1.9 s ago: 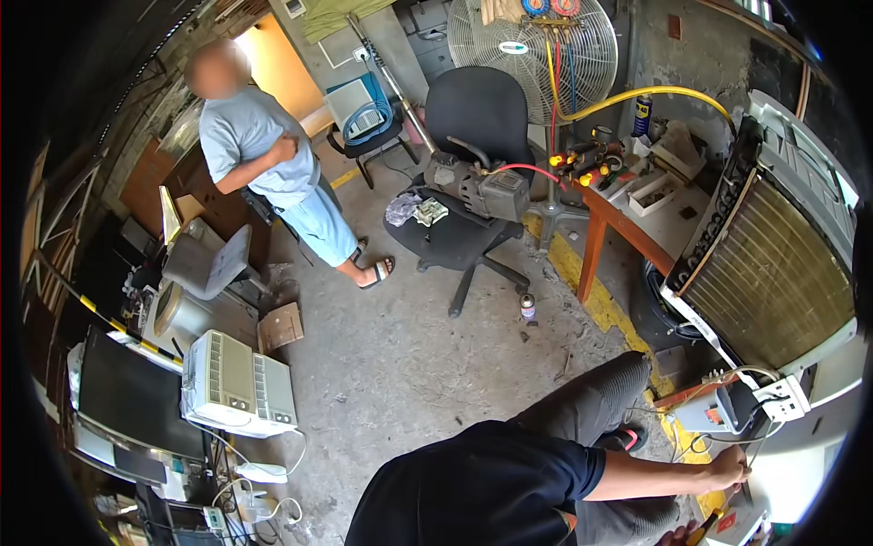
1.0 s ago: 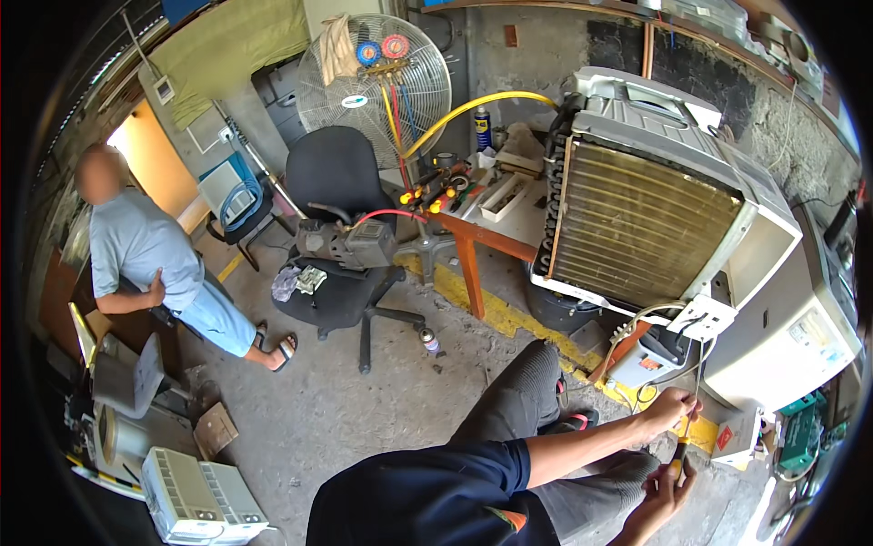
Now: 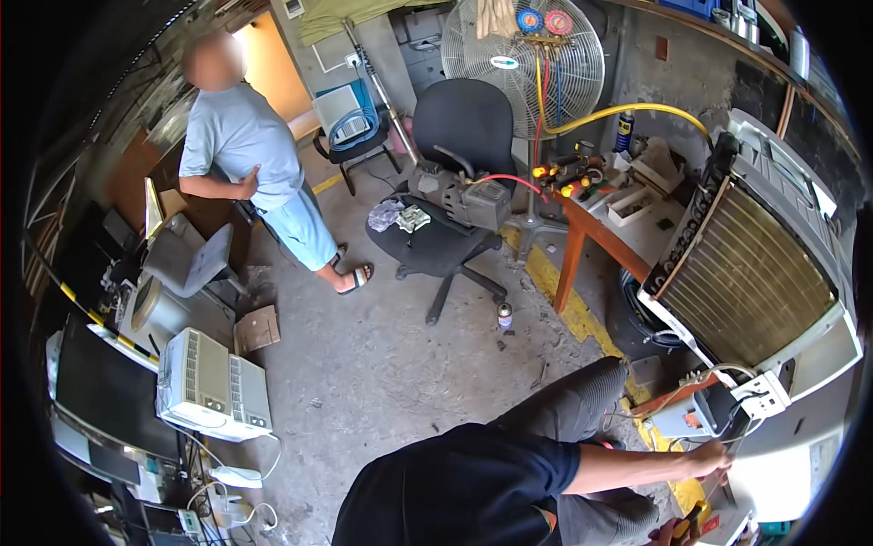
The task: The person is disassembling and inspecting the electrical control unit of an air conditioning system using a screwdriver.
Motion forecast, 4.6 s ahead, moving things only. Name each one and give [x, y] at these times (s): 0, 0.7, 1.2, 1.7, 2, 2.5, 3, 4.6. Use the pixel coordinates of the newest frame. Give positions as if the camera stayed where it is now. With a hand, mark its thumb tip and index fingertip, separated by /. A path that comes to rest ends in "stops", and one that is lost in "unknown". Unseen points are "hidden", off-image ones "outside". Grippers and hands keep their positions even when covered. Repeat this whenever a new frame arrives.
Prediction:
yellow and black screwdriver: [700, 505] [697, 509] [699, 503] [698, 508] [697, 512] [627, 531] [610, 532] [618, 521]
white control panel plate: [761, 396] [761, 396] [761, 396] [761, 396] [761, 396] [761, 396] [761, 396] [711, 433]
left hand: [731, 459]/[726, 471] [748, 417]/[754, 427] [751, 417]/[756, 425] [749, 419]/[753, 427] [748, 418]/[752, 425] [693, 439]/[691, 448] [719, 390]/[709, 409] [705, 398]/[705, 402]
right hand: [682, 522]/[696, 515] [689, 525]/[690, 520] [679, 521]/[709, 511] [676, 534]/[694, 520] [680, 537]/[685, 524] outside/[619, 542] [577, 545]/[580, 541] [594, 522]/[589, 527]

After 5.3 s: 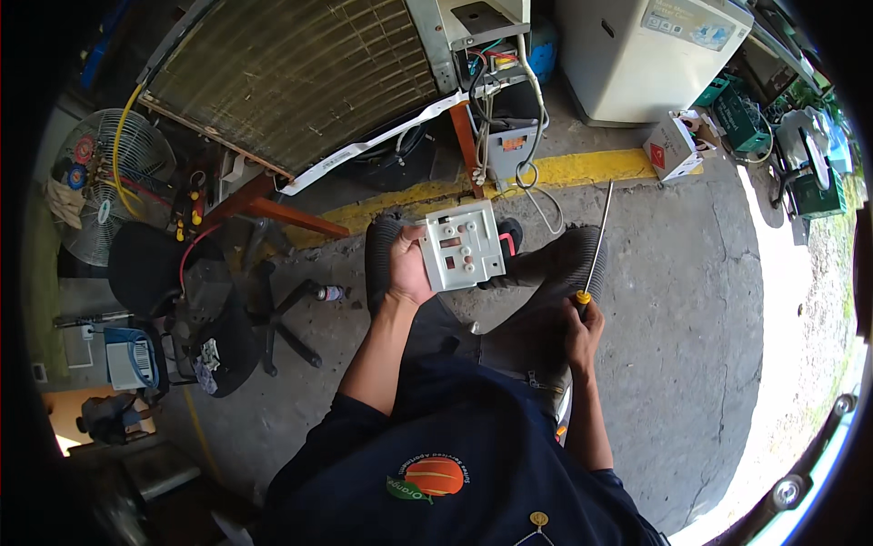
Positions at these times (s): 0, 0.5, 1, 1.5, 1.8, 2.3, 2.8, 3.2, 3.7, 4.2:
yellow and black screwdriver: [591, 276] [626, 254] [603, 237] [606, 245] [603, 247] [604, 256] [605, 262] [579, 250] [571, 255] [570, 257]
white control panel plate: [462, 246] [366, 280] [256, 342] [234, 343] [227, 345] stops
left hand: [426, 232]/[456, 221] [361, 282]/[374, 273] [264, 353]/[271, 349] [249, 353]/[259, 355] [267, 343]/[270, 338] [239, 123]/[242, 123] [238, 163]/[248, 170] [434, 247]/[422, 230] [510, 127]/[499, 93] [531, 142]/[523, 103]
right hand: [565, 302]/[561, 304] [596, 267]/[589, 274] [601, 256]/[610, 269] [600, 262]/[609, 275] [596, 262]/[605, 274] [602, 272]/[609, 281] [601, 280]/[607, 289] [588, 281]/[593, 284] [577, 279]/[583, 279] [576, 280]/[581, 276]

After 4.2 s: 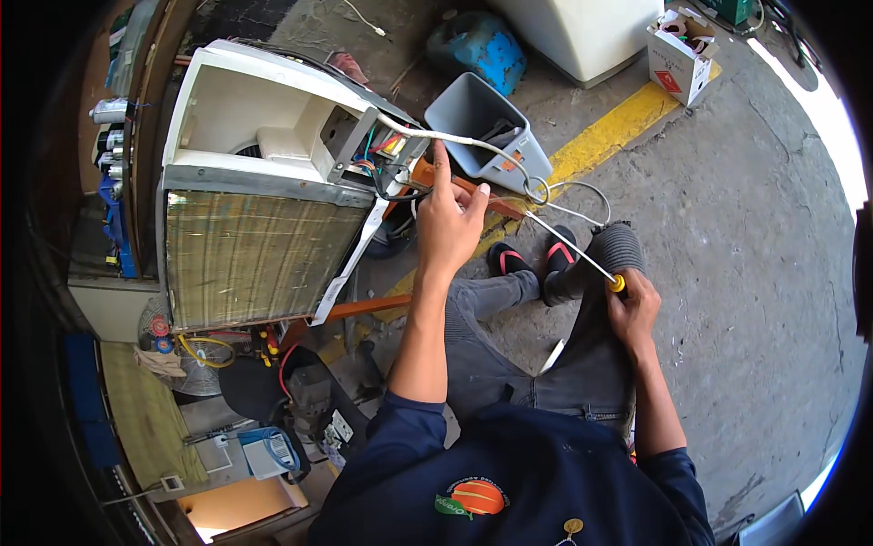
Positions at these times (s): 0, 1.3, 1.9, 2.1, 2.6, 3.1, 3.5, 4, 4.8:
yellow and black screwdriver: [597, 268] [499, 259] [505, 244] [504, 246] [513, 236] [520, 233] [506, 226] [509, 233] [514, 239]
left hand: [481, 190]/[453, 154] [425, 178]/[434, 160] [429, 172]/[437, 155] [430, 171]/[439, 157] [434, 168]/[445, 158] [458, 182]/[471, 181] [448, 179]/[459, 170] [442, 179]/[451, 166] [475, 189]/[484, 183]
right hand: [613, 290]/[617, 284] [526, 314]/[515, 266] [537, 306]/[524, 259] [536, 295]/[521, 251] [544, 291]/[522, 246] [560, 278]/[527, 235] [555, 290]/[550, 254] [568, 294]/[558, 274] [575, 324]/[553, 293]

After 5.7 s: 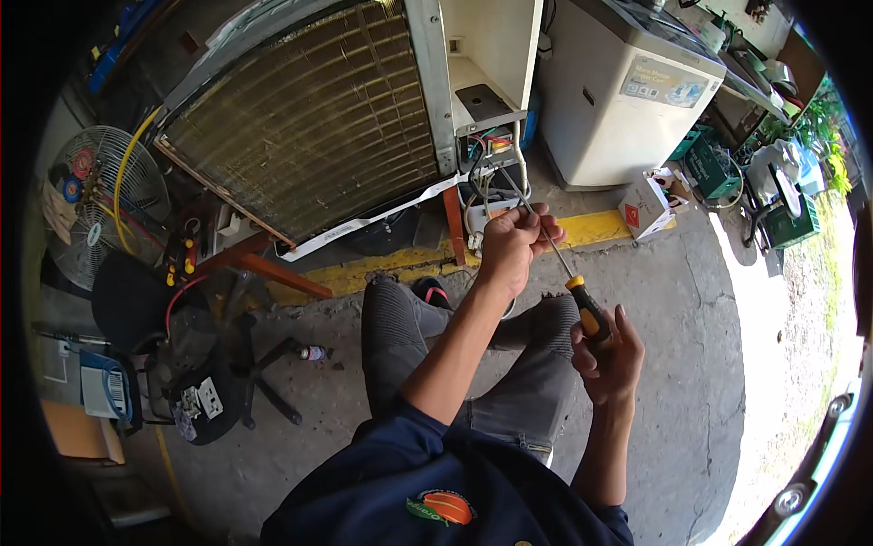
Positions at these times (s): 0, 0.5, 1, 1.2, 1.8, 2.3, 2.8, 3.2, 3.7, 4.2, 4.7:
yellow and black screwdriver: [565, 266] [565, 264] [518, 362] [481, 384] [487, 332] [421, 361] [233, 268] [252, 205] hidden hidden hidden
left hand: [539, 215]/[546, 213] [501, 172]/[506, 169] [460, 286]/[462, 289] [334, 306]/[339, 306] [214, 181]/[216, 183] [409, 396]/[406, 400] [259, 319]/[251, 310] [259, 250]/[258, 242] [347, 296]/[345, 289] [410, 296]/[404, 285] [255, 265]/[285, 259]
right hand: [587, 320]/[595, 291] [589, 313]/[581, 303] [545, 397]/[540, 382] [526, 407]/[516, 396] [532, 370]/[526, 355] [489, 335]/[491, 308] [547, 337]/[544, 326] [553, 340]/[551, 332] [534, 311]/[535, 304] [501, 184]/[516, 162] [499, 192]/[502, 168]

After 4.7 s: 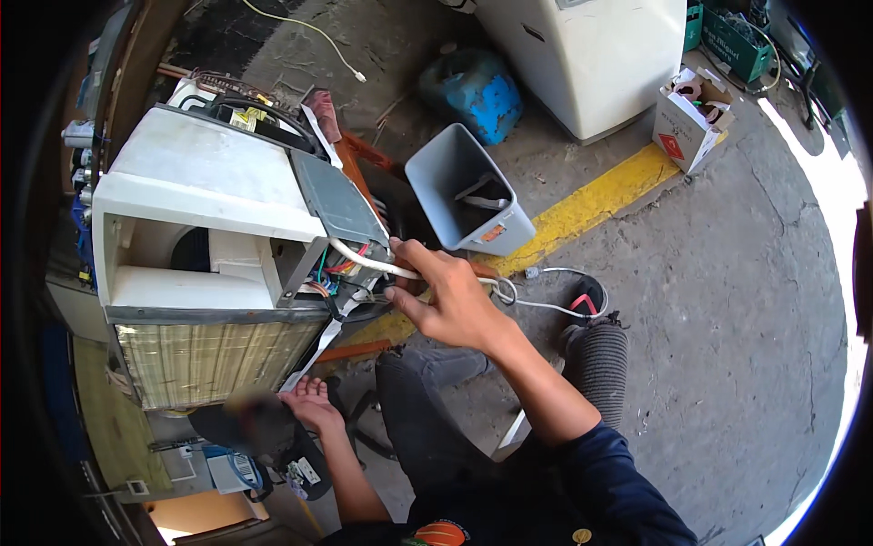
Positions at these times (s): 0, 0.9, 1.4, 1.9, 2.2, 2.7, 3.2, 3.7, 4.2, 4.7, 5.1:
yellow and black screwdriver: hidden hidden hidden hidden [248, 365] [248, 365] [272, 398] [298, 428] [325, 455] [551, 405] [532, 360]
opened air conditioner unit: [232, 266] [232, 266] [231, 267] [283, 257] [264, 221] [239, 246] [266, 235] [229, 267] stops
left hand: [273, 394]/[297, 374] [274, 394]/[295, 375] [278, 395]/[282, 389] [309, 386]/[318, 362] [313, 388]/[305, 352] [281, 379]/[278, 354] [284, 387]/[294, 366] [261, 391]/[261, 376] [389, 479]/[379, 480] [425, 439]/[434, 441] [442, 428]/[452, 425]
right hand: [406, 290]/[400, 252] [412, 415]/[417, 400] [415, 224]/[420, 252] [446, 198]/[437, 227] [488, 178]/[469, 177] [497, 184]/[479, 194] [443, 267]/[447, 258] [496, 394]/[493, 383] [504, 412]/[510, 404] [539, 420]/[539, 420] [512, 379]/[503, 371]

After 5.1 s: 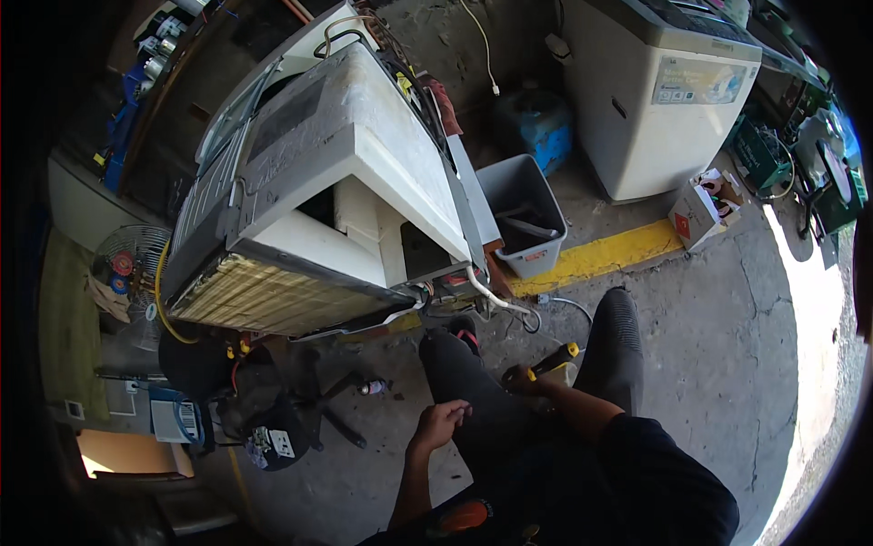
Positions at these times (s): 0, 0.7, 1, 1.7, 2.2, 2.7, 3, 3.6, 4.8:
yellow and black screwdriver: [536, 371] [598, 330] [600, 212] [584, 232] [595, 218] [600, 199] [607, 191] [600, 217] [589, 211]
opened air conditioner unit: [321, 205] [321, 205] [321, 205] [321, 205] [321, 205] [335, 191] [352, 178] [392, 146] [392, 146]
left hand: [459, 415]/[468, 414] [516, 360]/[524, 356] [510, 241]/[516, 229] [489, 264]/[494, 254] [522, 292]/[525, 277] [423, 274]/[372, 244] [419, 280]/[358, 258] [531, 258]/[532, 244] [521, 259]/[531, 246]
right hand: [512, 385]/[505, 377] [629, 295]/[625, 278] [640, 193]/[636, 184] [628, 213]/[626, 204] [640, 190]/[638, 179] [676, 179]/[657, 171] [686, 185]/[671, 196] [653, 211]/[642, 202] [647, 203]/[640, 190]

